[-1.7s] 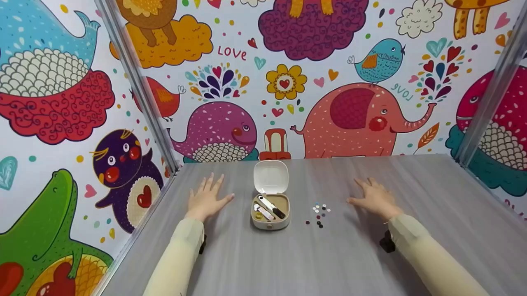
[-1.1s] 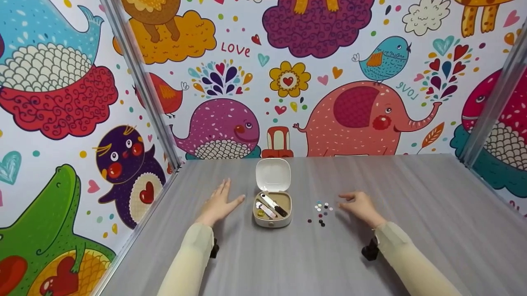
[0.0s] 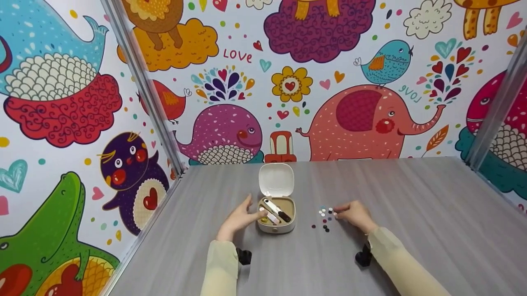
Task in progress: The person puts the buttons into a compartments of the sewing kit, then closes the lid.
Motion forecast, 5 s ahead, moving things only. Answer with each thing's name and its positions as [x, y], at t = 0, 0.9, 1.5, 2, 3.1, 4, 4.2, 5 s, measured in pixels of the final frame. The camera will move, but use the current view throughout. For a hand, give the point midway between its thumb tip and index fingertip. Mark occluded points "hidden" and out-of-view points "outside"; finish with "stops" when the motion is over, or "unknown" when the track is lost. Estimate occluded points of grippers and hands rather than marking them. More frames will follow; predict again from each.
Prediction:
pale pink button: [335, 214] [334, 214] [336, 218] [336, 218] [329, 208] [320, 202] [317, 203] [304, 204]
left hand: [257, 206] [263, 216] stops
right hand: [334, 218] [335, 219] [338, 223] [339, 221] [329, 211] [321, 206] [318, 207] [304, 207]

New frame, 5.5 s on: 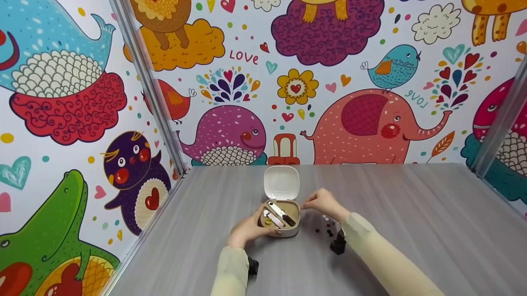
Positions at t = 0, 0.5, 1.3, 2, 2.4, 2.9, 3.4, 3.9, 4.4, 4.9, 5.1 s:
right hand: [301, 211] [296, 216] [295, 219] [295, 219] [295, 218] [313, 212] [334, 216] [336, 219] [336, 221] stops

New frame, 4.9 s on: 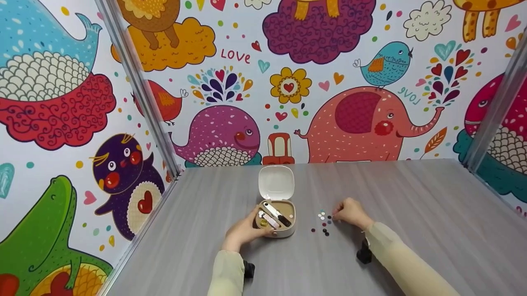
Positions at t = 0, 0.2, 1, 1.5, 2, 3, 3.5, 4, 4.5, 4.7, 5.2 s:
pinkish white button: [333, 216] [333, 217] [332, 214] [330, 214] [329, 212] [316, 211] [313, 211] [307, 211] [302, 212] [299, 211] [295, 210]
right hand: [334, 222] [334, 222] [334, 218] [332, 218] [331, 216] [317, 214] [313, 215] [308, 215] [302, 215] [300, 214] [296, 213]

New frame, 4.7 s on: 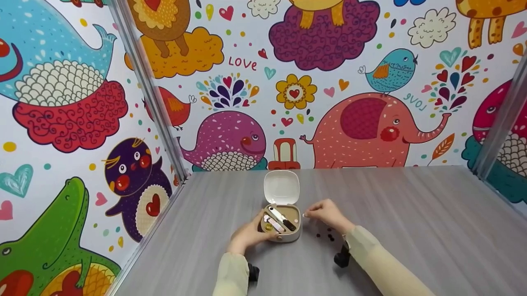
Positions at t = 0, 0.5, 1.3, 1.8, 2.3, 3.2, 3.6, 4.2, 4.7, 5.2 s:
pinkish white button: [304, 215] [300, 215] [293, 217] stops
right hand: [305, 219] [300, 218] [293, 220] [293, 221] [292, 221] [293, 218] [304, 214] [328, 216] [335, 224] [333, 225]

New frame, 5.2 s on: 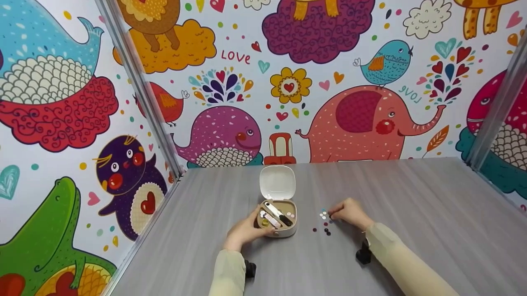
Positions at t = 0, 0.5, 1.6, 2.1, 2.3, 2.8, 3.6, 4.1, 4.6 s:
dark button: [330, 216] [329, 216] [332, 215] [329, 212] [327, 210] [321, 208] [311, 210] [304, 210] [300, 209]
right hand: [329, 219] [330, 220] [333, 219] [331, 216] [328, 215] [321, 212] [310, 213] [304, 213] [300, 212]

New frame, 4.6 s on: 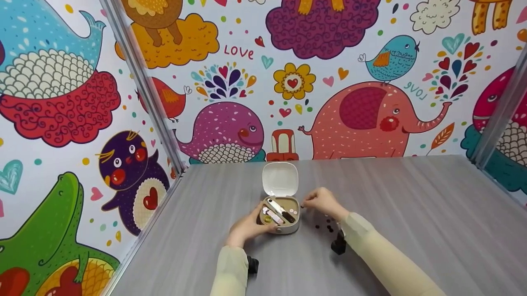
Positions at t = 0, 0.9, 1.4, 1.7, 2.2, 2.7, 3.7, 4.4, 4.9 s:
right hand: [302, 208] [295, 209] [295, 210] [294, 211] [294, 212] [295, 208] [331, 220] [334, 224] [336, 221]

